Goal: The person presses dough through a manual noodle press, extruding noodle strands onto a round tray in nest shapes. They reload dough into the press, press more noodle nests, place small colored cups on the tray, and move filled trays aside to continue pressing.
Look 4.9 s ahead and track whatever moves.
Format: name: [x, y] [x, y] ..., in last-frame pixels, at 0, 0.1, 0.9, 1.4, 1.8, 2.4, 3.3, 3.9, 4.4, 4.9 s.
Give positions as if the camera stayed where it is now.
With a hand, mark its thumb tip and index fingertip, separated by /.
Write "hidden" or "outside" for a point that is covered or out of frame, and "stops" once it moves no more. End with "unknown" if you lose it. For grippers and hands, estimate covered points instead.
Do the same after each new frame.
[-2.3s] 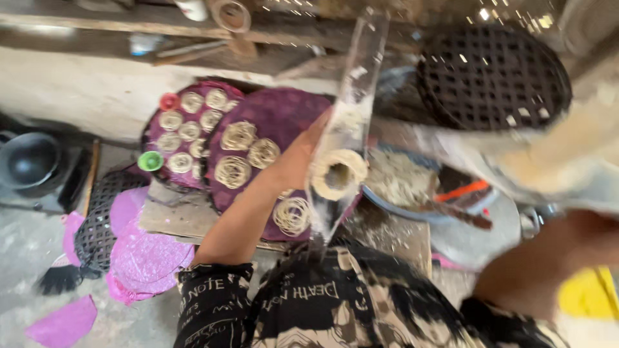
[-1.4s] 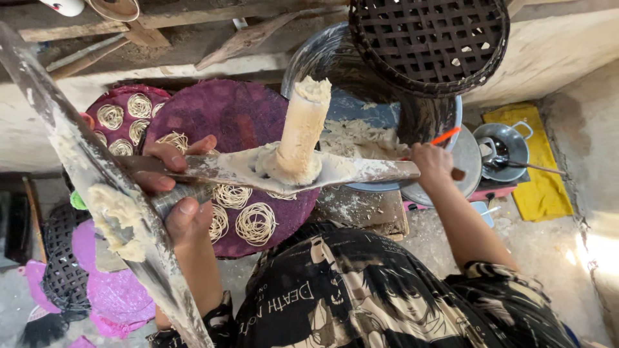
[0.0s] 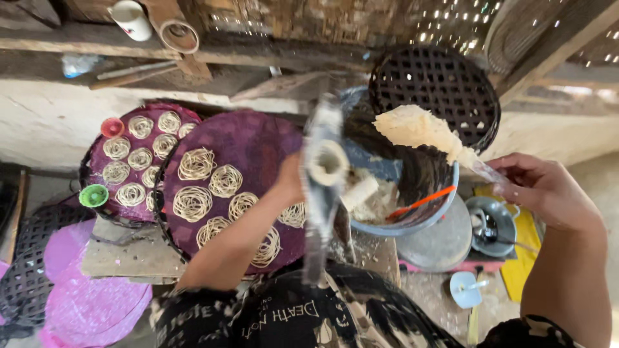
noodle press barrel with handles: [326, 166] [350, 163] [359, 158] [375, 167] [337, 148] [367, 163] [340, 142] [350, 140] [355, 143] [280, 117]
wooden noodle press plunger with handles: [348, 205] [364, 200] [344, 206] [351, 209] [351, 198] [347, 208] [360, 174] [361, 188] [339, 199] [332, 175]
wooden dough spatula: [462, 157] [472, 152] [449, 168] [471, 173] [448, 143] [449, 156] [397, 170] [402, 143] [401, 143] [410, 198]
left hand: [328, 176]/[324, 155] [351, 175]/[343, 149] [353, 166]/[351, 151] [362, 174]/[362, 156] [344, 149]/[341, 133] [362, 169]/[361, 151] [346, 145]/[339, 129] [348, 146]/[341, 134] [346, 150]/[341, 137] [304, 131]/[306, 113]
right hand: [499, 193]/[489, 171] [497, 187]/[487, 162] [474, 179]/[460, 164] [445, 171]/[431, 160] [449, 150]/[462, 142] [439, 159]/[447, 150] [417, 184]/[419, 172] [406, 162]/[413, 155] [413, 166]/[415, 155] [404, 192]/[407, 190]

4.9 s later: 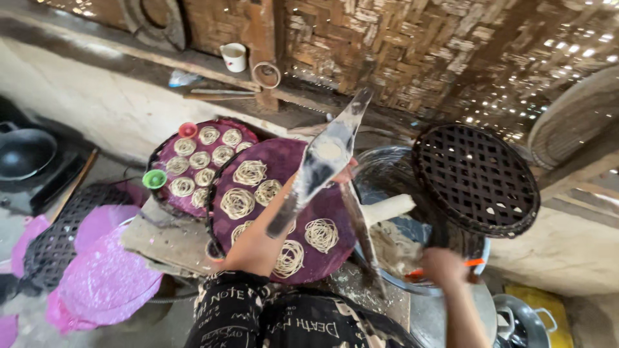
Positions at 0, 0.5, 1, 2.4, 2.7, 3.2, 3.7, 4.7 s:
noodle press barrel with handles: [327, 155] [318, 179] [321, 207] [191, 300] [278, 230] [337, 229] [327, 209] [318, 218]
wooden noodle press plunger with handles: [360, 218] [385, 242] [395, 210] [122, 309] [322, 218] [387, 203] [350, 192] [342, 212]
wooden dough spatula: [430, 268] hidden hidden [415, 263] [415, 263] hidden hidden hidden
left hand: [345, 172]/[350, 158] [336, 214]/[349, 175] [329, 223]/[339, 192] [151, 274]/[147, 249] [291, 246]/[289, 208] [291, 169]/[310, 93] [240, 124]/[277, 102] [227, 135]/[268, 110]
right hand: [425, 261]/[429, 260] [423, 240]/[361, 233] [379, 245]/[414, 175] [363, 263]/[357, 271] [403, 271]/[359, 259] [435, 253]/[365, 248] [391, 226]/[366, 221] [396, 262]/[378, 257]

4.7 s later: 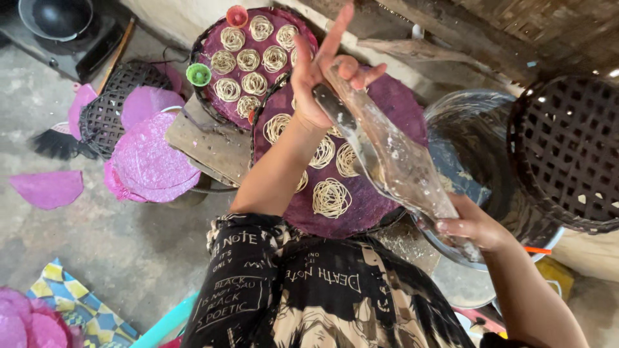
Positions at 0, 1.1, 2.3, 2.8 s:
noodle press barrel with handles: [373, 162] [411, 190] [421, 182] [406, 161]
wooden noodle press plunger with handles: [403, 162] [450, 190] [453, 177] [431, 159]
left hand: [291, 39]/[349, 9] [353, 50]/[405, 38] [380, 30]/[425, 25] [360, 24]/[404, 11]
right hand: [443, 226]/[421, 212] [485, 251]/[448, 236] [486, 239]/[451, 227] [467, 200]/[441, 206]

